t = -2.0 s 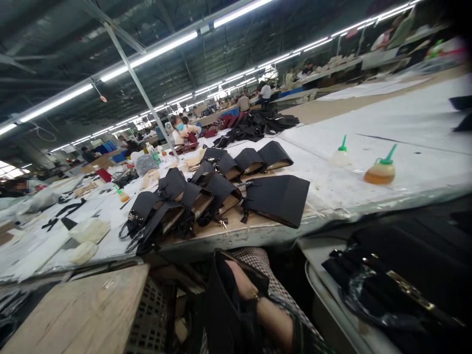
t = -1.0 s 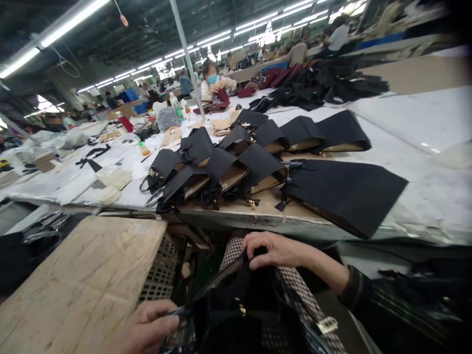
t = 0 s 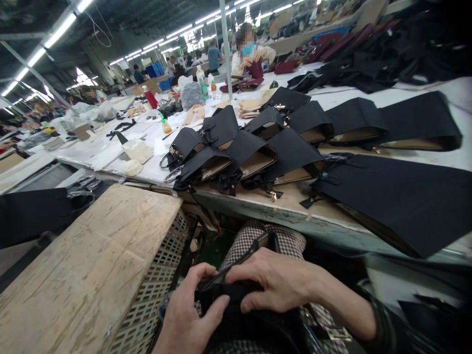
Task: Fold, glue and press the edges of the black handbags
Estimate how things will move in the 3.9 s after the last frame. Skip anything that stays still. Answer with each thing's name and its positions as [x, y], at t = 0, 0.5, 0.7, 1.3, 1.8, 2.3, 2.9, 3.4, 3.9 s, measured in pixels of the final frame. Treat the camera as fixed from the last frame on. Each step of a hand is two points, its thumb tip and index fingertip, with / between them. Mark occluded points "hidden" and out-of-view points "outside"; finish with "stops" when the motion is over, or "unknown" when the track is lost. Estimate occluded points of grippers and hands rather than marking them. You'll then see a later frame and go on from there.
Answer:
black handbag with gold hardware: [247, 310] [248, 291] [249, 284] [246, 281] [245, 284] [242, 286] [247, 286] [252, 281] [261, 278]
left hand: [221, 295]/[215, 275] [222, 278]/[216, 275] [222, 271]/[217, 271] [218, 267]/[215, 269] [218, 261]/[219, 264] [221, 257]/[220, 266] [240, 252]/[230, 260] [261, 249]/[249, 256] [265, 246]/[255, 250]
right hand: [244, 312]/[231, 292] [263, 259]/[267, 260] [265, 253]/[270, 254] [265, 237]/[267, 241] [264, 239]/[269, 245] [263, 238]/[267, 244] [269, 243]/[273, 249] [273, 244]/[277, 250] [288, 245]/[293, 250]

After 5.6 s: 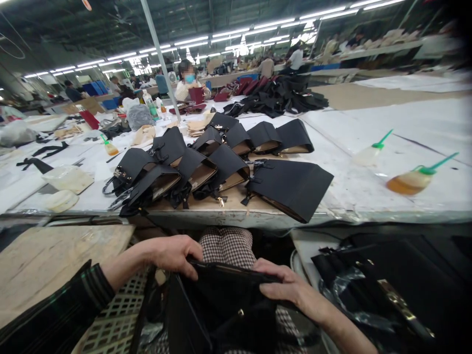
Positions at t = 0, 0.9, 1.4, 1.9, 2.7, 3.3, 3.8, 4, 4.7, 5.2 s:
black handbag with gold hardware: [223, 310] [226, 296] [223, 300] [224, 303] [224, 306] [223, 305] [227, 300] stops
left hand: [193, 281]/[202, 274] [218, 264]/[220, 263] [215, 266]/[217, 263] [216, 266]/[216, 265] [216, 268]/[217, 266] [216, 267]/[216, 267] [217, 264]/[217, 263] [218, 262]/[218, 261] [227, 265]/[226, 255] [228, 264]/[225, 262]
right hand: [267, 291]/[259, 289] [260, 276]/[252, 271] [257, 278]/[249, 279] [258, 282]/[258, 290] [258, 281]/[252, 288] [254, 278]/[262, 292] [261, 279]/[251, 279] [260, 278]/[252, 276] [259, 273]/[254, 272] [259, 274]/[255, 276]

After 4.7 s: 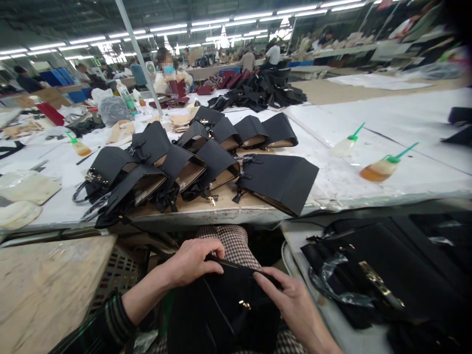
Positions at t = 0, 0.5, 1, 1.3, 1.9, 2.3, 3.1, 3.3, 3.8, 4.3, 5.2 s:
black handbag with gold hardware: [224, 309] [226, 311] [226, 311] [226, 315] [228, 301] [223, 304] [234, 295] [234, 294] [232, 308] [213, 327] [209, 315]
left hand: [223, 271]/[222, 260] [224, 270]/[221, 267] [224, 266]/[218, 267] [227, 276]/[226, 253] [201, 266]/[198, 272] [198, 266]/[200, 273] [213, 257]/[212, 270] [211, 257]/[207, 271] [216, 340]/[211, 264] [169, 342]/[178, 319] [172, 300]/[178, 295]
right hand: [257, 275]/[250, 273] [257, 276]/[252, 278] [258, 278]/[254, 279] [243, 284]/[242, 291] [229, 273]/[224, 276] [202, 265]/[207, 274] [223, 252]/[228, 260] [224, 250]/[230, 258] [212, 257]/[199, 258] [201, 284]/[191, 288] [196, 269]/[193, 272]

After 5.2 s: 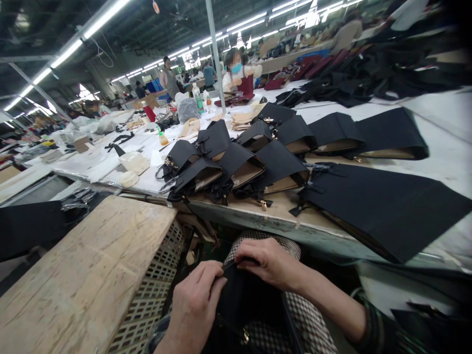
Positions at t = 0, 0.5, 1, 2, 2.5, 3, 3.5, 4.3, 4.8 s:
black handbag with gold hardware: [249, 311] [251, 313] [251, 313] [245, 312] [240, 313] [240, 302] [241, 299] [256, 295] [252, 293]
left hand: [218, 278]/[223, 278] [221, 281]/[226, 278] [221, 280]/[226, 277] [220, 290]/[221, 279] [206, 283]/[210, 286] [209, 277]/[211, 289] [216, 266]/[217, 255] [224, 254]/[227, 246] [225, 255]/[228, 257]
right hand: [241, 264]/[238, 265] [241, 265]/[241, 269] [241, 266]/[240, 267] [242, 264]/[228, 253] [230, 283]/[225, 271] [238, 258]/[241, 266] [247, 250]/[246, 257] [254, 252]/[255, 256] [251, 255]/[245, 255]

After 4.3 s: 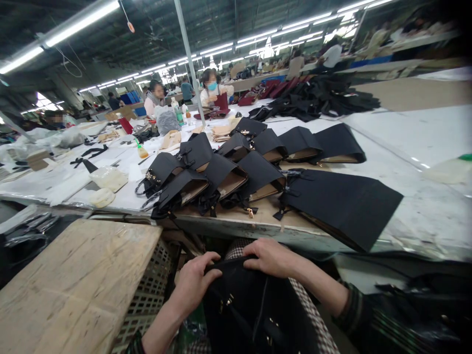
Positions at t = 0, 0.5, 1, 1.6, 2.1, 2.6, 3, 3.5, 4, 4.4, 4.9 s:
black handbag with gold hardware: [254, 310] [251, 308] [249, 316] [249, 321] [248, 320] stops
left hand: [218, 270]/[221, 260] [220, 271]/[223, 272] [219, 276]/[220, 277] [221, 282]/[221, 275] [218, 280]/[219, 281] [217, 280]/[219, 283] [217, 281]/[219, 282] [217, 282]/[221, 285] stops
right hand: [248, 263]/[249, 266] [245, 267]/[239, 267] [243, 272]/[237, 270] [244, 273]/[238, 272] [236, 272]/[230, 268] [234, 271]/[233, 271] [235, 274]/[232, 275] [238, 269]/[238, 274] [238, 270]/[239, 276] stops

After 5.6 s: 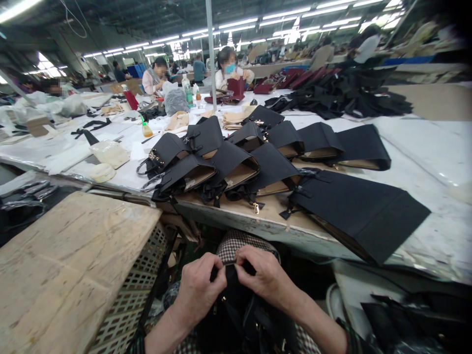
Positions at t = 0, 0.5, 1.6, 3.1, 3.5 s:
black handbag with gold hardware: [243, 313] [243, 310] [244, 314] [250, 318] [249, 324]
left hand: [220, 268]/[221, 274] [222, 261]/[223, 252] [217, 276]/[220, 275] [225, 278]/[228, 278] [226, 286]/[226, 282]
right hand: [241, 265]/[241, 270] [242, 263]/[235, 258] [245, 267]/[232, 272] [259, 278]/[254, 274] [255, 275]/[258, 281]

